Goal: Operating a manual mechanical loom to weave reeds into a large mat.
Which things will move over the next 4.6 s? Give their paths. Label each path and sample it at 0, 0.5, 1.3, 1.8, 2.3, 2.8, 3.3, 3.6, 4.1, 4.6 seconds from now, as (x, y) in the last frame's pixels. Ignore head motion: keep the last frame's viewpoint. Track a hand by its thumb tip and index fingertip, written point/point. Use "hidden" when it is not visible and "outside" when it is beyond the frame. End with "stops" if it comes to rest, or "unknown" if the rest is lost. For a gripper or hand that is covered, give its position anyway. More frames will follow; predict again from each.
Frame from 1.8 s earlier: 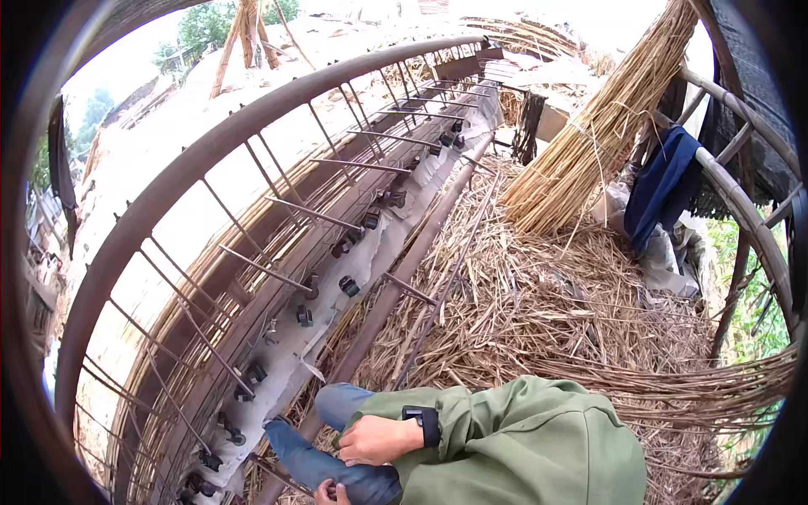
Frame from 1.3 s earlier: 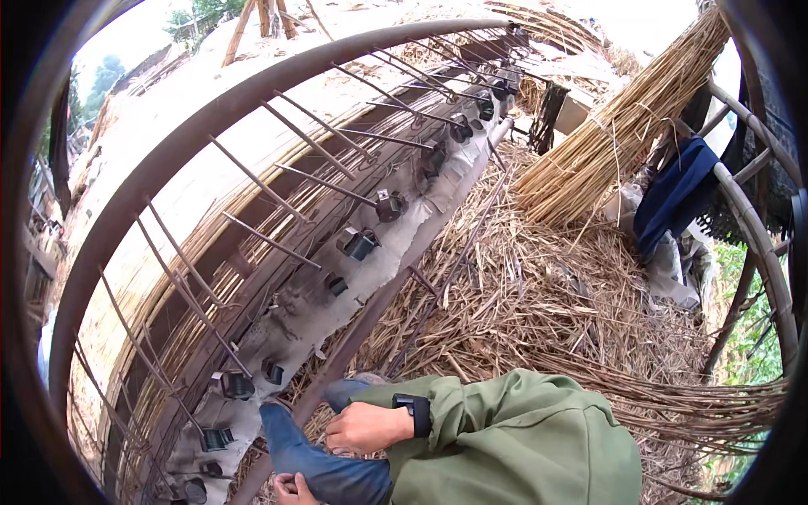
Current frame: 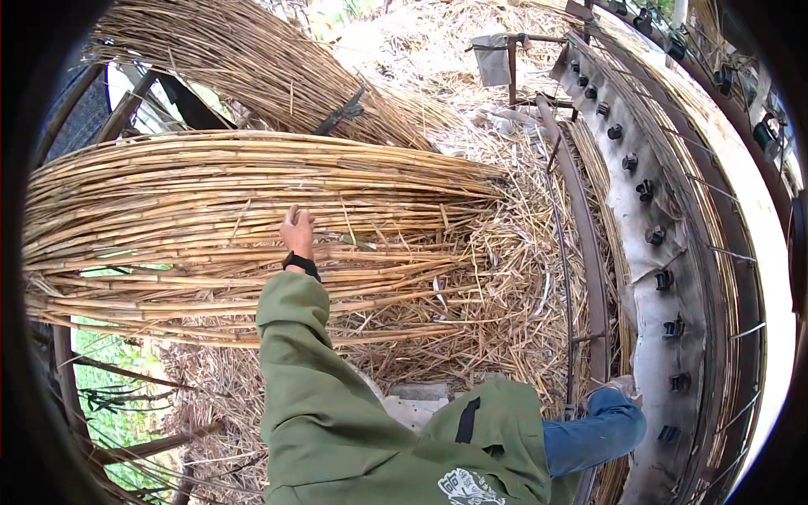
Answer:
pair of long reeds: hidden (265, 138) (676, 246) (635, 479) (622, 448) (608, 443) (607, 438) (628, 419) (710, 416) (698, 434)
left hand: (305, 211)/(297, 205) (267, 129)/(254, 137) (641, 232)/(642, 224) (626, 465)/(642, 460) (637, 447)/(639, 443) (604, 408)/(614, 405) (618, 428)/(623, 424) (635, 404)/(642, 401) (718, 376)/(721, 364) (699, 432)/(702, 428)

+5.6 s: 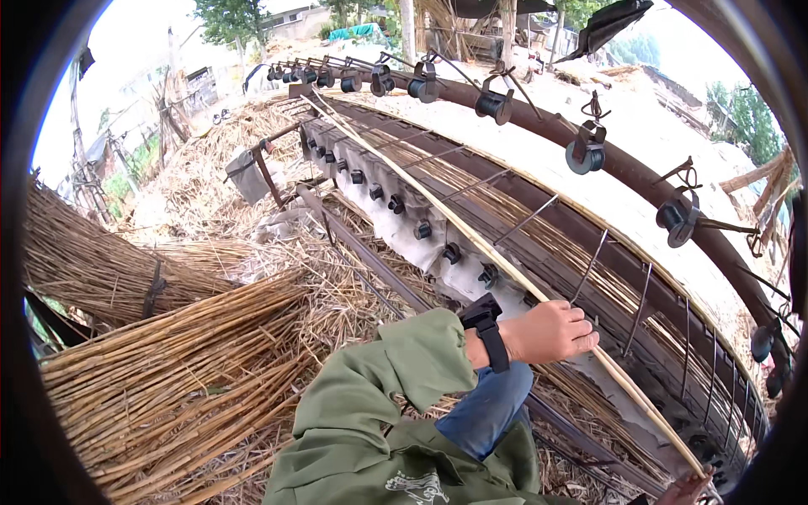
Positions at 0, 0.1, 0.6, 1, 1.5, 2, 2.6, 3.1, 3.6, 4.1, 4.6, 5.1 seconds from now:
pair of long reeds: (568, 322) (581, 328) (573, 305) (573, 357) (719, 374) (698, 334) (690, 344) (712, 310) hidden hidden hidden hidden
left hand: (573, 341)/(589, 332) (586, 351)/(605, 340) (578, 324)/(596, 320) (534, 320)/(556, 312) (563, 350)/(582, 327) (524, 393)/(536, 380) (520, 387)/(530, 376) (523, 389)/(532, 379) (523, 388)/(532, 379) (518, 384)/(526, 377) (502, 372)/(503, 368) (495, 365)/(498, 357)
right hand: (696, 474)/(698, 467) (713, 481)/(713, 471) (686, 461)/(680, 450) (695, 490)/(699, 480) (741, 393)/(739, 389) (710, 339)/(713, 338) (698, 358)/(698, 354) (723, 320)/(725, 314) (707, 321)/(705, 316) (567, 439)/(572, 436) (553, 451)/(558, 447) (543, 441)/(547, 438)

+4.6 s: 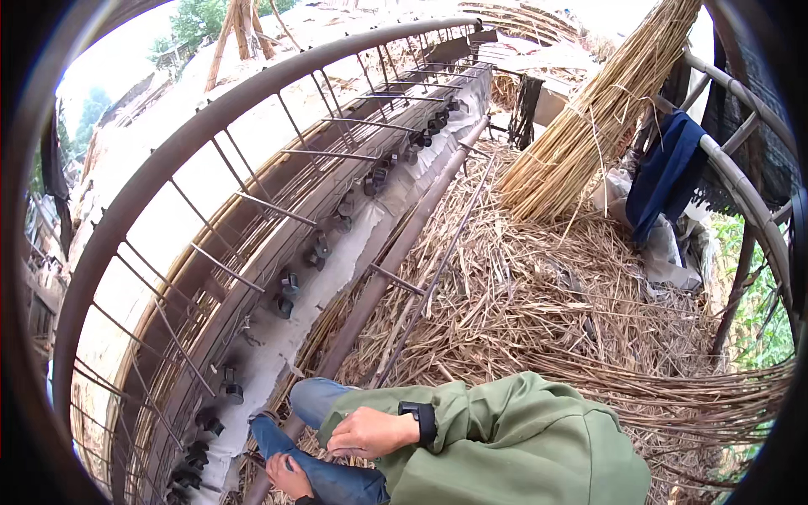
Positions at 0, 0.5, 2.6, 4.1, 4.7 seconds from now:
long reed stalk: hidden hidden hidden outside (189, 502)
long reed stalk: hidden hidden hidden (305, 470) (274, 482)
long reed stalk: hidden hidden hidden (308, 470) (279, 482)
left hand: (288, 461)/(284, 459) (275, 487)/(268, 483) unknown
right hand: (339, 454)/(335, 448) (330, 465)/(326, 459) (186, 310)/(194, 322) (359, 173)/(345, 198) (259, 388)/(247, 392)

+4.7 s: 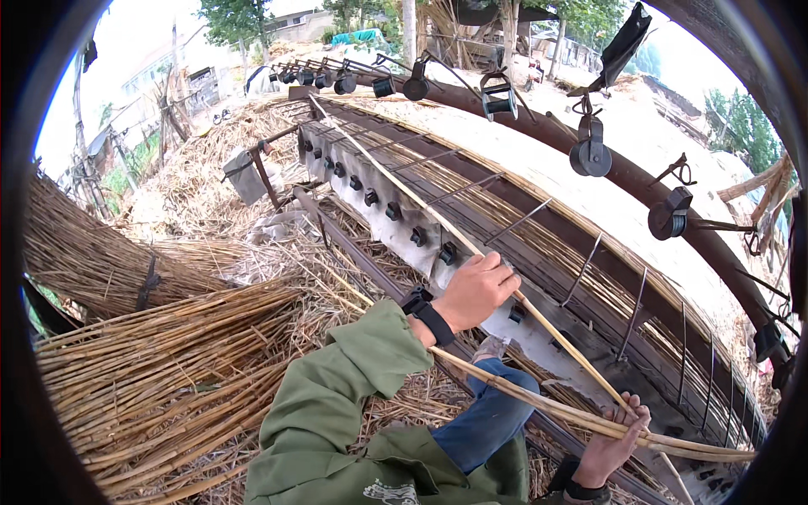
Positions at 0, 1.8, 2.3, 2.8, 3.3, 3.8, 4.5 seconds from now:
long reed stalk: (537, 399) (498, 447) (500, 418) (510, 422) (492, 388) (507, 293) (631, 321)
long reed stalk: (537, 404) (497, 450) (500, 422) (509, 426) (496, 417) (528, 424) outside
left hand: (503, 287)/(511, 279) outside (529, 433)/(536, 447) (515, 424)/(516, 447) (461, 356)/(480, 366) (500, 271)/(506, 284) (544, 222)/(550, 229)
right hand: (647, 418)/(641, 404) outside unknown

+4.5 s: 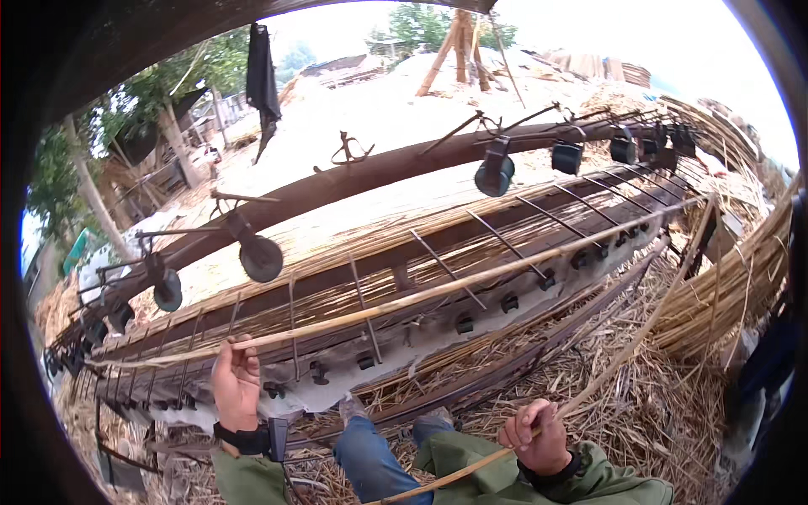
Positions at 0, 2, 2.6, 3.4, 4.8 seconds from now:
long reed stalk: (549, 420) (372, 444) (276, 364) (431, 316) (444, 226)
left hand: (222, 344)/(231, 343) (284, 480)/(295, 480) (188, 400)/(204, 404) (202, 348)/(216, 347) (231, 338)/(233, 336)
right hand: (554, 402)/(527, 422) (617, 310)/(620, 317) (610, 302)/(608, 308) (597, 352)/(621, 326) (522, 237)/(525, 225)

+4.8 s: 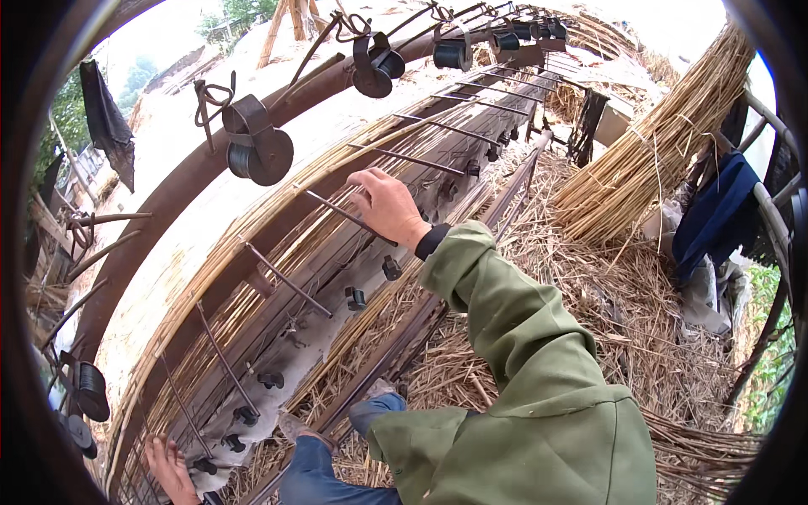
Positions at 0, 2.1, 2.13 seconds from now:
left hand: (150, 438)/(151, 432) (173, 365)/(170, 360) (173, 366)/(171, 362)
right hand: (357, 198)/(356, 181) (639, 414)/(628, 424) (644, 414)/(633, 426)

